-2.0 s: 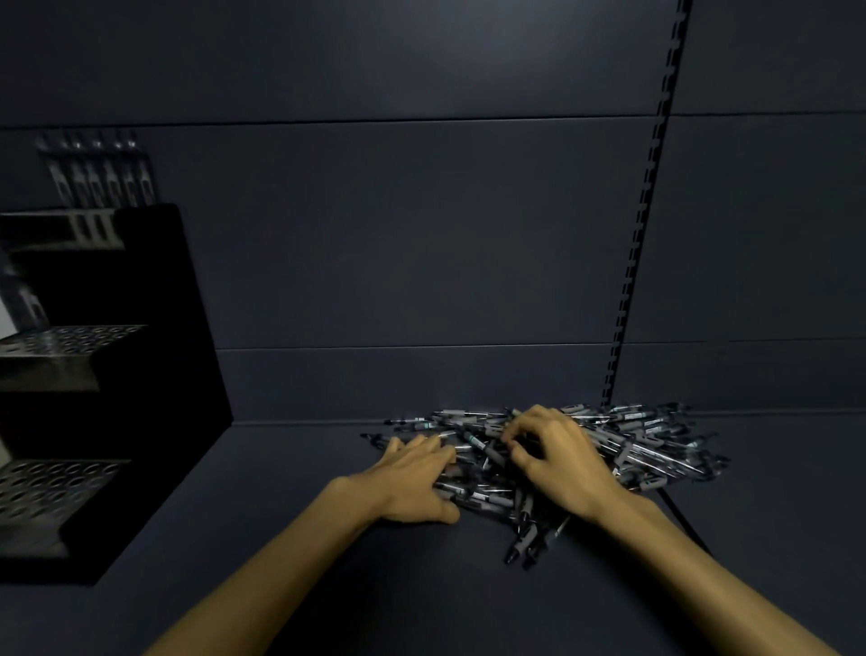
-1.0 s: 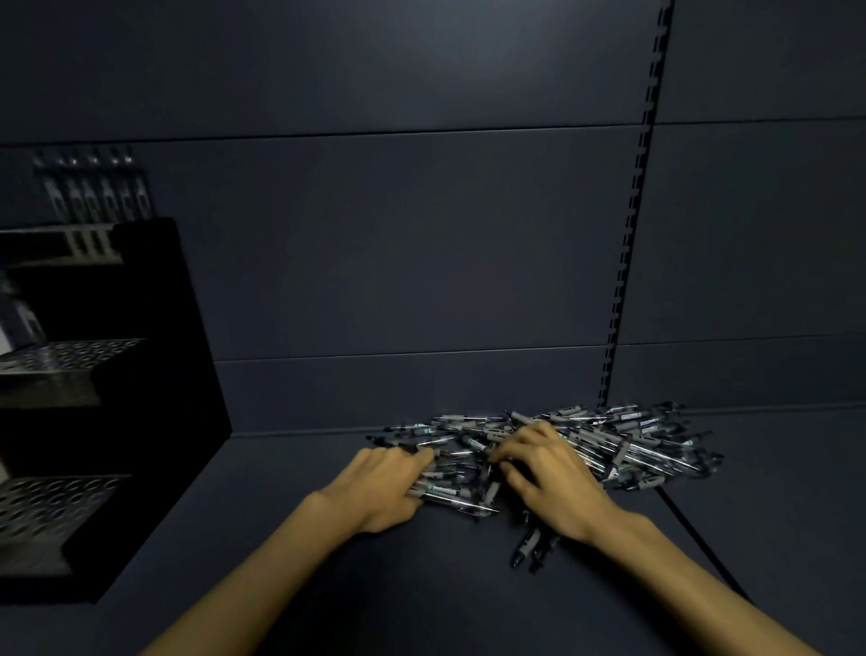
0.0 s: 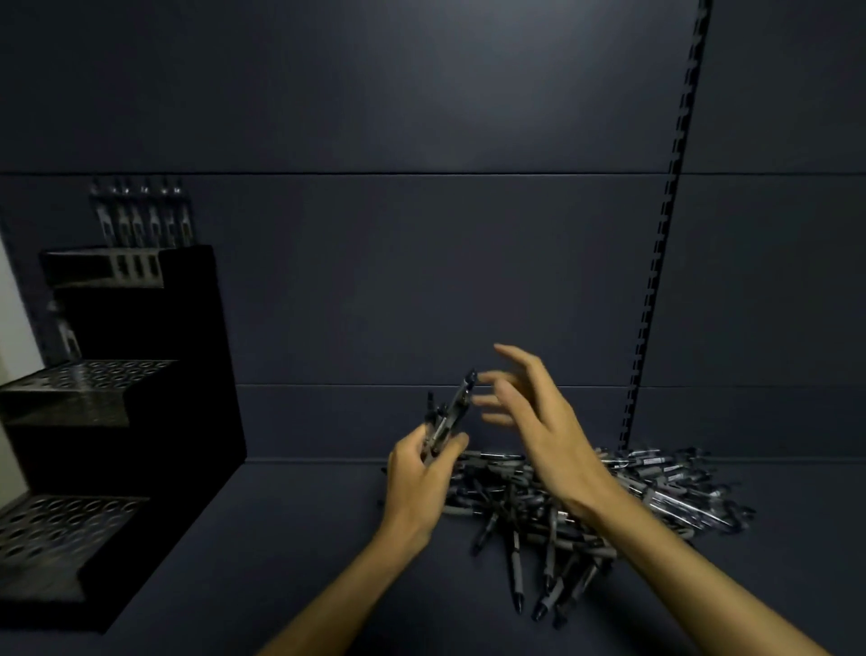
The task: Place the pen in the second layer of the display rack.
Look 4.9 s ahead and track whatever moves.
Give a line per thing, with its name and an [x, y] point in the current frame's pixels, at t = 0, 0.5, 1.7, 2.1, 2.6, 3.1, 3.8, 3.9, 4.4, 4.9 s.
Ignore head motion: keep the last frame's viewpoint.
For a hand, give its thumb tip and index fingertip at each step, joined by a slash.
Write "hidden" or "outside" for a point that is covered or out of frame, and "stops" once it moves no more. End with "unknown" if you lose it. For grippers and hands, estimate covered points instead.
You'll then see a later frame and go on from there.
bunch of grey gel pens: [448, 419] [457, 454] [469, 431] [467, 401] [297, 364] [237, 334] [48, 261] [41, 259] [6, 266] [15, 273]
grey gel pen: hidden hidden hidden hidden hidden [257, 323] [68, 238] [59, 230] [80, 171] [94, 186]
left hand: [464, 432]/[466, 447] [480, 452]/[488, 461] [479, 453]/[484, 473] [481, 430]/[486, 444] [303, 396]/[306, 402] [257, 362]/[248, 366] [68, 285]/[72, 293] [58, 280]/[65, 287] [40, 304]/outside [47, 310]/outside
right hand: [498, 382]/[491, 347] [453, 401]/[444, 406] [480, 454]/[479, 458] [469, 422]/[472, 431] [301, 373]/[296, 381] [242, 332]/[235, 337] [49, 256]/[57, 265] [36, 250]/[48, 261] [69, 166]/[85, 179] [75, 181]/[103, 188]

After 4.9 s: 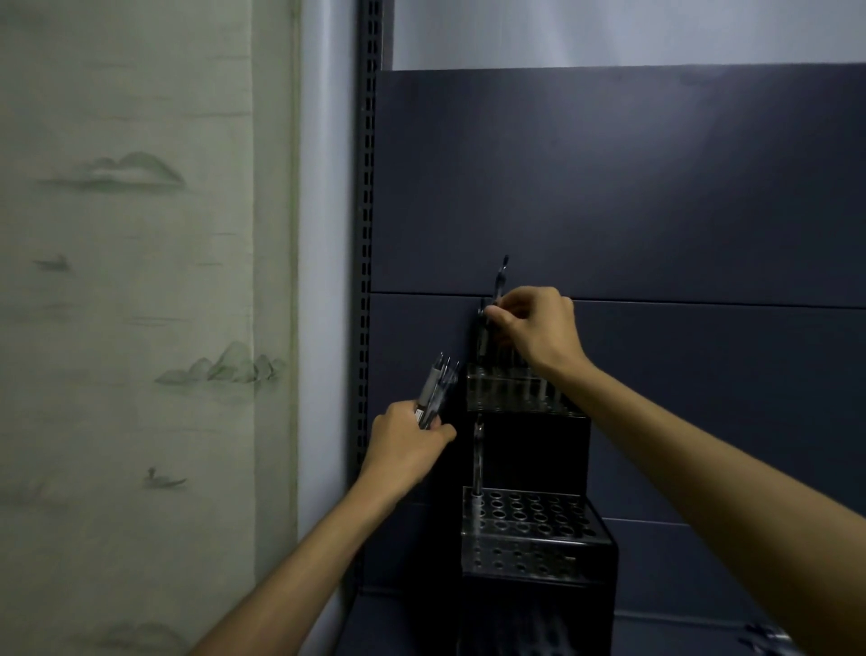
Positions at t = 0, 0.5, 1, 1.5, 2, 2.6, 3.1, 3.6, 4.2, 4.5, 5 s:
bunch of grey gel pens: [434, 392] [441, 389] [447, 389] [437, 374] [451, 371] [434, 374] [436, 379] [438, 377] [441, 362] [457, 356] [466, 361]
grey gel pen: [492, 308] [479, 340] stops
grey gel pen: hidden hidden hidden hidden [474, 349] [519, 296] [503, 314] [500, 341] stops
left hand: [447, 430]/[430, 440] [455, 424]/[438, 434] [458, 426]/[444, 435] [456, 408]/[444, 418] [482, 385]/[465, 414] [453, 406]/[439, 417] [453, 411]/[439, 422] [454, 409]/[441, 420] [458, 397]/[450, 411] [477, 378]/[467, 410] [493, 382]/[479, 412]
right hand: [485, 304]/[495, 309] [474, 342]/[483, 344] [479, 349]/[489, 364] [466, 356]/[470, 373] [464, 360]/[478, 371] [515, 291]/[524, 292] [498, 313]/[506, 311] [493, 346]/[505, 353] [504, 328]/[505, 345] [461, 365]/[475, 386] [474, 376]/[482, 386]

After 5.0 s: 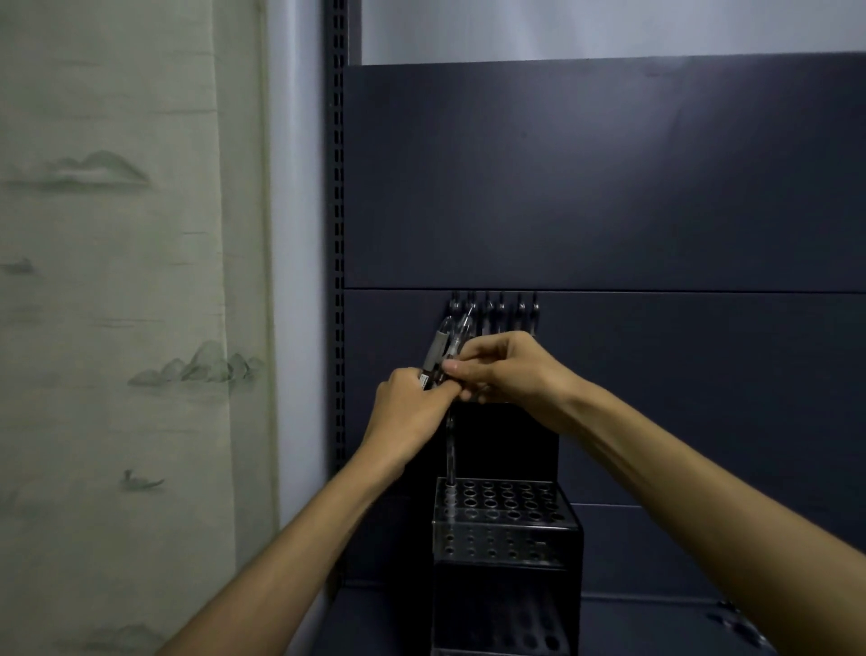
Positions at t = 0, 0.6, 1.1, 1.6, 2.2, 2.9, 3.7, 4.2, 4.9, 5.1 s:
bunch of grey gel pens: [436, 353] [416, 358] [414, 361] [420, 365] [424, 348] hidden hidden hidden hidden hidden
grey gel pen: [457, 342] [505, 298] [489, 324] [488, 333] hidden hidden [486, 331] stops
grey gel pen: hidden hidden hidden hidden [440, 340] [450, 376] [514, 296] [507, 314] hidden hidden
left hand: [463, 373]/[449, 403] [432, 389]/[410, 404] [432, 390]/[407, 405] [437, 396]/[412, 410] [452, 377]/[437, 390] [454, 382]/[440, 391] [448, 372]/[433, 392] [446, 363]/[433, 383] [457, 373]/[441, 392] [450, 381]/[448, 386]
right hand: [443, 368]/[451, 377] [499, 294]/[504, 304] [483, 329]/[491, 330] [484, 337]/[491, 343] [436, 350]/[444, 357] [461, 376]/[458, 366] [509, 300]/[515, 307] [504, 321]/[515, 330] [447, 308]/[450, 305] [433, 368]/[434, 363]

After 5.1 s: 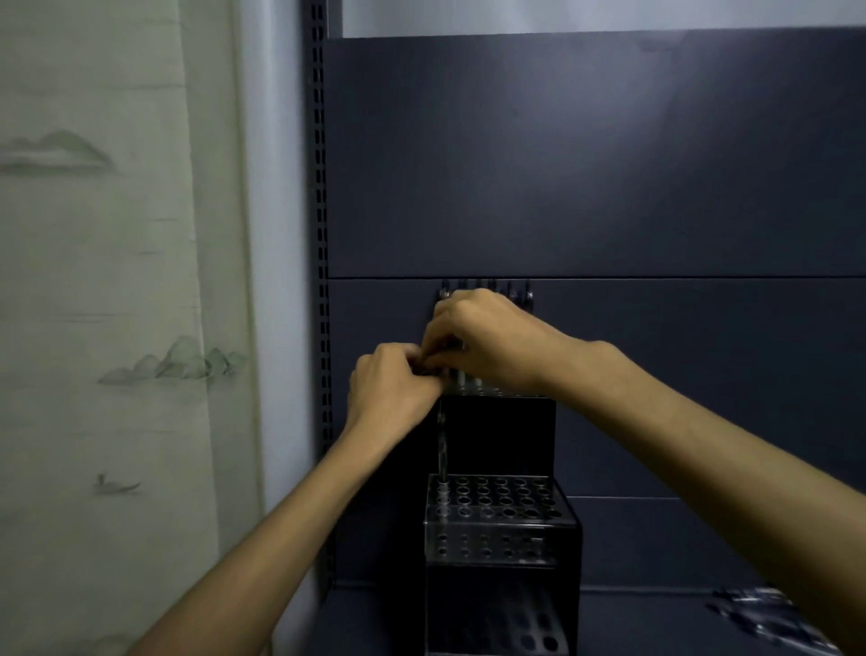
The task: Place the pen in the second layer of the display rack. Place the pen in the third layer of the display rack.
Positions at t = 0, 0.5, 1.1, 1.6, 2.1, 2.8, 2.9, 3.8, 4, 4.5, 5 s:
grey gel pen: [433, 354] [432, 361] [523, 278] [511, 299] [508, 316] [511, 326] stops
left hand: [441, 374]/[439, 379] [443, 366]/[434, 370] [428, 359]/[417, 353] [431, 370]/[423, 374] [434, 372]/[426, 376] [467, 378]/[459, 378] [495, 387]/[488, 383] [785, 540]/[740, 481] [802, 564]/[753, 506] outside/[822, 576] outside/[824, 617]
right hand: [423, 361]/[424, 356] [452, 355]/[443, 352] [521, 283]/[527, 283] [507, 304]/[520, 304] [504, 324]/[517, 324] [539, 347]/[550, 344] [557, 360]/[569, 356] [791, 505]/[777, 478] [844, 525]/[831, 507] outside outside

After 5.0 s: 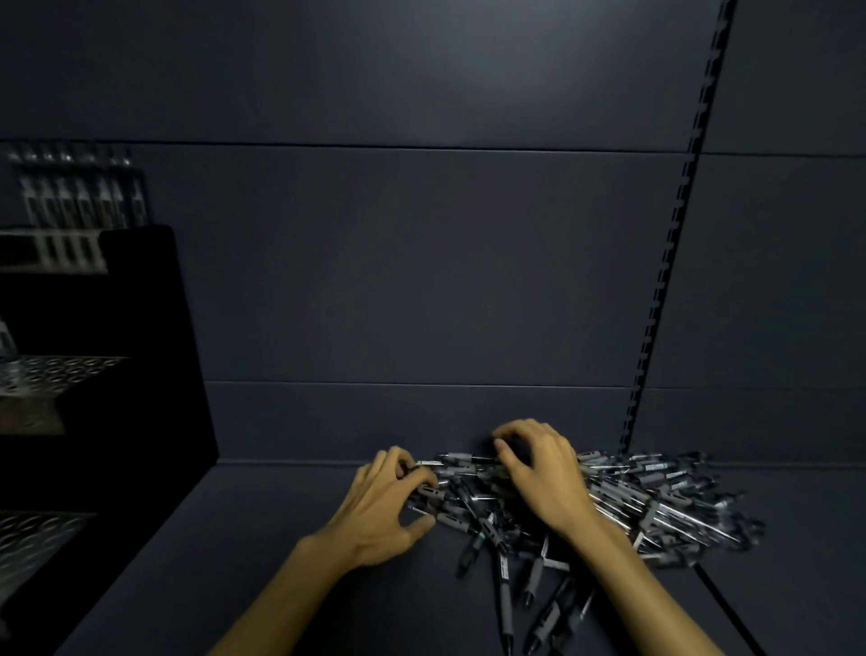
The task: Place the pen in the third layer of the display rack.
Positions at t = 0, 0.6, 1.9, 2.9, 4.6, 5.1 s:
bunch of grey gel pens: hidden hidden [417, 501] [431, 512] hidden hidden
left hand: [436, 516]/[437, 482] [461, 518]/[457, 488] [403, 495]/[395, 490] [442, 521]/[424, 496] [484, 458]/[483, 456] unknown
right hand: [498, 441]/[494, 439] [509, 442]/[505, 443] [500, 487]/[484, 487] [509, 438]/[491, 431] [426, 409]/[421, 434] [417, 420]/[426, 441]

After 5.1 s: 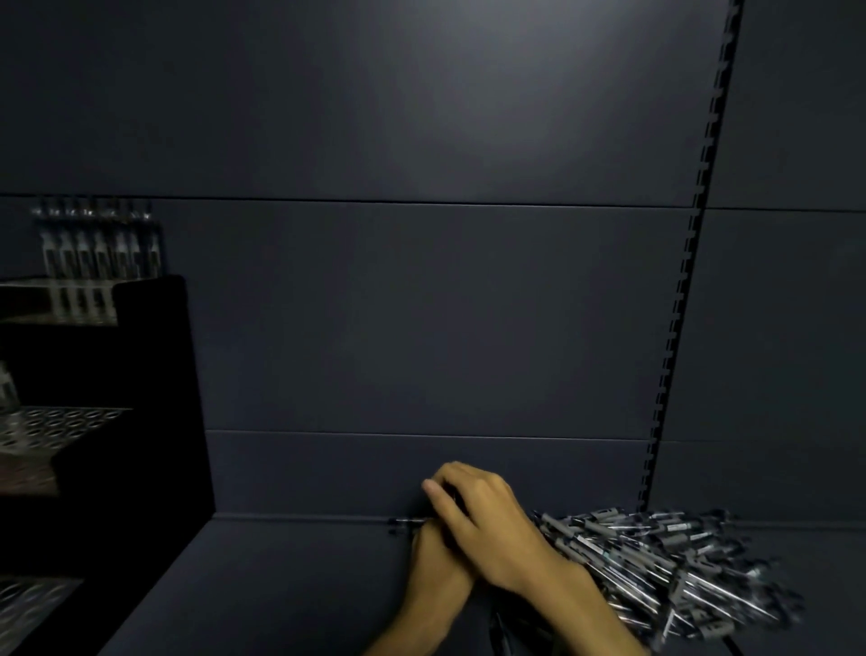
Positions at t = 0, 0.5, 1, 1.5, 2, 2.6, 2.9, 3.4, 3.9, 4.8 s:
bunch of grey gel pens: hidden [456, 500] [436, 475] [303, 447] [182, 370] outside outside outside outside outside
grey gel pen: hidden hidden [448, 474] [361, 435] [230, 418] [127, 348] [99, 241] [125, 205] [137, 220] [141, 247]
right hand: [425, 480]/[434, 502] [428, 482]/[430, 485] [448, 491]/[444, 483] [357, 446]/[349, 452] [208, 438]/[206, 421] [146, 358]/[139, 355] [92, 242]/[106, 232] [118, 202]/[130, 201] [130, 223]/[148, 218] [138, 260]/[152, 276]

